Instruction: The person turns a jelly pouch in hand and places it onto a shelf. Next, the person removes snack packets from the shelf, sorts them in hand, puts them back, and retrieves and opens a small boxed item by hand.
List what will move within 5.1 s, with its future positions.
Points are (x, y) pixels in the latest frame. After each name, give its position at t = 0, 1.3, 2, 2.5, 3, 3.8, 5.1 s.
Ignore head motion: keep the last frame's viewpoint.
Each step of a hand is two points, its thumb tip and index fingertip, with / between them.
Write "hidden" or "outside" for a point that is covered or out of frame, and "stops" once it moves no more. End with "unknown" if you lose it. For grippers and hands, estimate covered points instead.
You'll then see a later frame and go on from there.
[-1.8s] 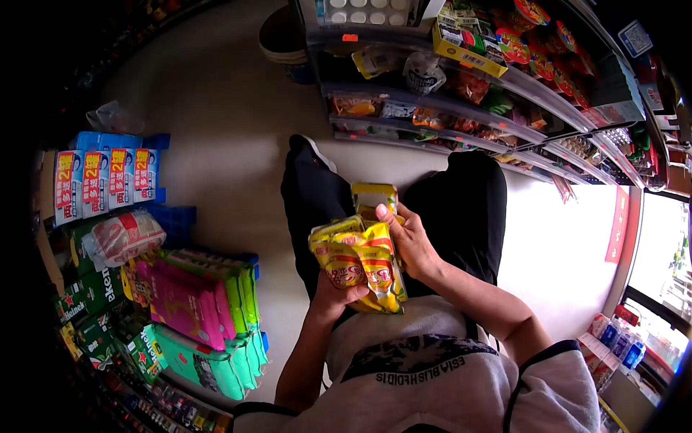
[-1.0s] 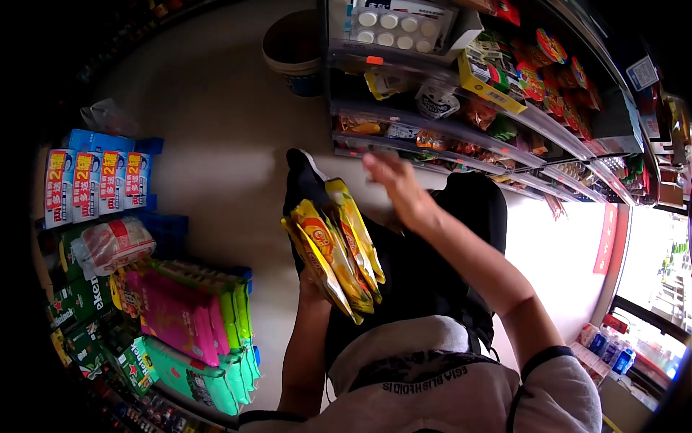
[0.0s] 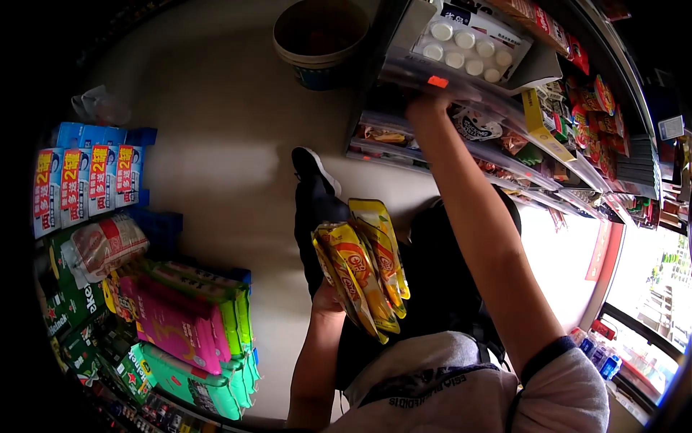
stack of yellow mango snack packets: (362, 267) (359, 261) (358, 273) (347, 270) (349, 267) (353, 263) (356, 259)
yellow mango snack packets: hidden (412, 197) (377, 256) hidden hidden hidden hidden
left hand: (339, 282)/(353, 246) (332, 286)/(349, 238) (321, 287)/(364, 235) (312, 290)/(353, 234) (313, 288)/(349, 235) (318, 286)/(348, 238) (329, 282)/(348, 239)
right hand: (458, 68)/(434, 54) (408, 197)/(414, 183) (426, 168)/(412, 159) (464, 71)/(445, 55) (445, 57)/(427, 44) (437, 49)/(413, 35) (440, 38)/(414, 23)

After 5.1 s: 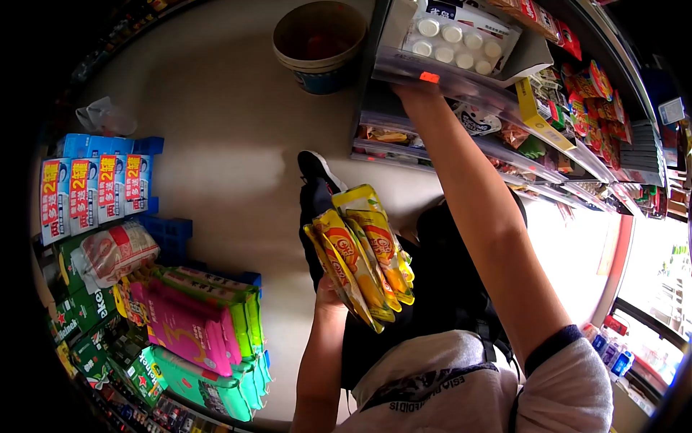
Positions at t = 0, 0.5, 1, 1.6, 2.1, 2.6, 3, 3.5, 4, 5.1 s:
stack of yellow mango snack packets: (360, 257) (364, 255) (360, 253) (362, 252) (363, 249) (362, 249) (368, 238) (394, 232) (386, 248) (388, 248)
small bunch of yellow mango snack packets: hidden hidden (414, 116) (420, 127) (431, 138) (439, 173) (479, 272) (403, 313) (377, 269) (378, 266)
left hand: (333, 280)/(352, 238) (335, 281)/(356, 234) (319, 274)/(349, 230) (329, 275)/(347, 230) (326, 273)/(348, 227) (330, 268)/(349, 231) (354, 258)/(359, 229) (359, 249)/(380, 230) (357, 245)/(385, 222) (363, 299)/(376, 246)
right hand: (432, 35)/(406, 22) (442, 38)/(415, 24) (419, 108)/(420, 112) (424, 133)/(425, 133) (442, 146)/(434, 138) (455, 196)/(438, 165) (487, 259)/(518, 231) (424, 334)/(420, 334) (397, 328)/(433, 257) (386, 296)/(423, 227)

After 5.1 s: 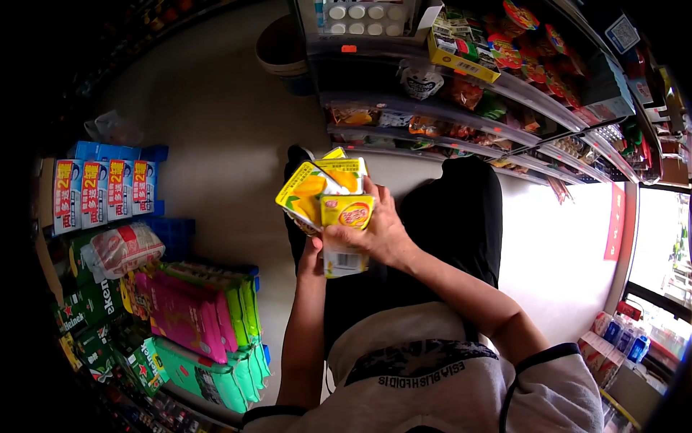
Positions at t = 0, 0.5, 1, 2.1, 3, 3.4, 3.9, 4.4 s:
stack of yellow mango snack packets: (335, 195) (313, 208) (318, 213) (315, 205) stops
small bunch of yellow mango snack packets: (328, 211) (303, 213) (298, 220) (293, 212) stops
left hand: (313, 240)/(332, 201) (302, 233)/(319, 200) (290, 232)/(311, 200) (290, 230)/(309, 191) (286, 231)/(306, 191) (282, 221)/(305, 190) (287, 212)/(311, 184) (292, 210)/(315, 181)
right hand: (331, 234)/(368, 175) (314, 257)/(342, 172) (349, 107)/(373, 79) (332, 102)/(327, 97) (345, 99)/(371, 81) (311, 98)/(323, 97) (344, 91)/(344, 84) (348, 82)/(351, 77)

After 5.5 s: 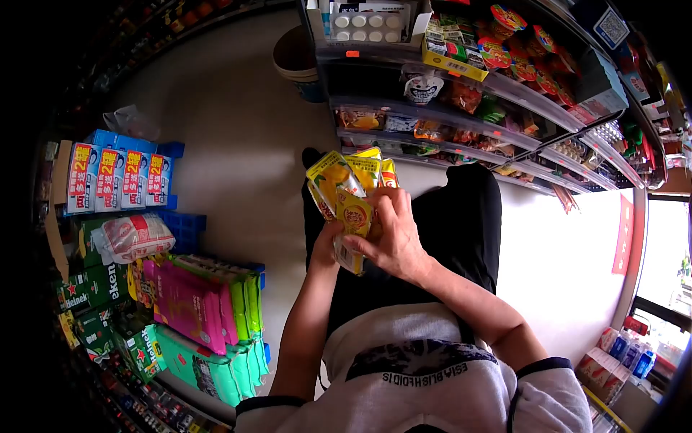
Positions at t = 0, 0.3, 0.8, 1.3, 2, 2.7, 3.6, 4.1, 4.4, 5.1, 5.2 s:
stack of yellow mango snack packets: (350, 193) (346, 189) (347, 191) (358, 204) (330, 196) (343, 210) (369, 223) (349, 211) (341, 208) (335, 199) (334, 198)
yellow mango snack packet: (353, 229) (356, 225) (376, 211) (427, 175) (352, 201) (372, 192) (370, 228) (384, 216) (405, 147) (370, 105) (367, 102)
left hand: (339, 221)/(358, 200) (331, 220)/(351, 200) (339, 216)/(353, 196) (340, 217)/(353, 196) (345, 201)/(357, 188) (350, 215)/(357, 193) (353, 219)/(369, 198) (335, 221)/(350, 201) (316, 223)/(335, 199) (310, 216)/(328, 192) (311, 216)/(329, 191)
right hand: (352, 238)/(371, 201) (365, 224)/(376, 197) (391, 209)/(389, 193) (439, 153)/(422, 136) (381, 196)/(371, 154) (374, 209)/(395, 146) (376, 236)/(347, 235) (395, 217)/(377, 206) (406, 145)/(394, 138) (369, 57)/(366, 53) (377, 55)/(369, 52)

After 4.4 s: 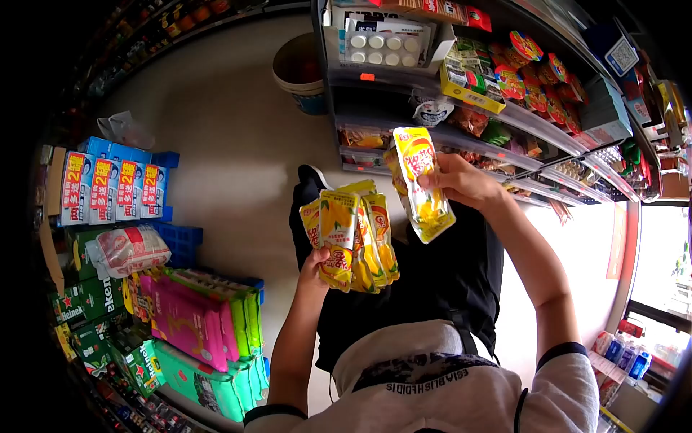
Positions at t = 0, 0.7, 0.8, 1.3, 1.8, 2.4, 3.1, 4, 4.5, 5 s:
stack of yellow mango snack packets: (350, 238) (343, 229) (343, 228) (344, 226) (346, 226) (348, 220) (371, 248) (365, 244) (367, 251) (371, 271)
yellow mango snack packet: (421, 184) (380, 131) (376, 126) (359, 106) (356, 107) (356, 101) stops
pair of yellow mango snack packets: (337, 236) (332, 231) (332, 231) (335, 230) (338, 229) (346, 221) (376, 247) (376, 243) (381, 244) (375, 269)
left hand: (326, 254)/(343, 228) (320, 247)/(336, 220) (320, 247)/(337, 219) (322, 244)/(340, 217) (325, 244)/(341, 218) (333, 237)/(345, 215) (363, 257)/(371, 233) (356, 254)/(365, 227) (363, 257)/(372, 232) (356, 270)/(376, 248)
right hand: (421, 181)/(407, 170) (377, 76)/(373, 71) (385, 73)/(377, 70) (386, 70)/(372, 69) (353, 95)/(364, 83) (378, 186)/(385, 179) (393, 247)/(410, 229) (379, 250)/(403, 233) (389, 252)/(401, 238) (405, 275)/(415, 253)

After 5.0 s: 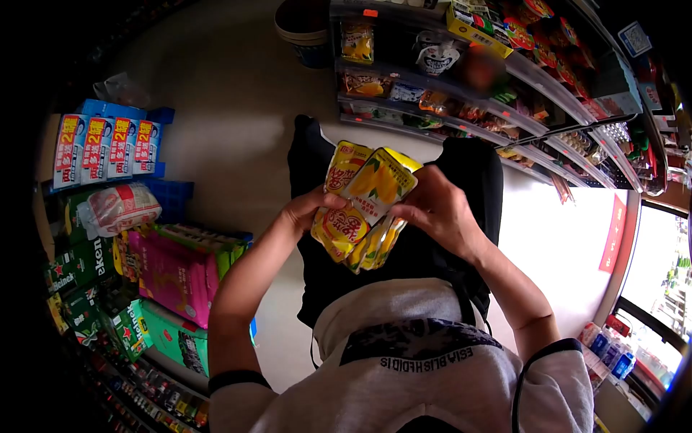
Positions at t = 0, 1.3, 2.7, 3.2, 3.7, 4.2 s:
stack of yellow mango snack packets: (361, 208) (351, 202) (340, 174) (338, 171) (346, 174) (340, 168)
pair of yellow mango snack packets: (365, 204) (395, 210) (378, 175) (370, 182) (399, 117) (378, 55)
left hand: (344, 203)/(368, 185) (344, 204)/(358, 185) (330, 172)/(353, 161) (322, 185)/(346, 164) (334, 182)/(340, 161) (319, 179)/(327, 163)
right hand: (398, 209)/(411, 188) (408, 213)/(411, 209) (365, 179)/(367, 149) (355, 194)/(367, 165) (406, 104)/(392, 105) (379, 34)/(379, 32)

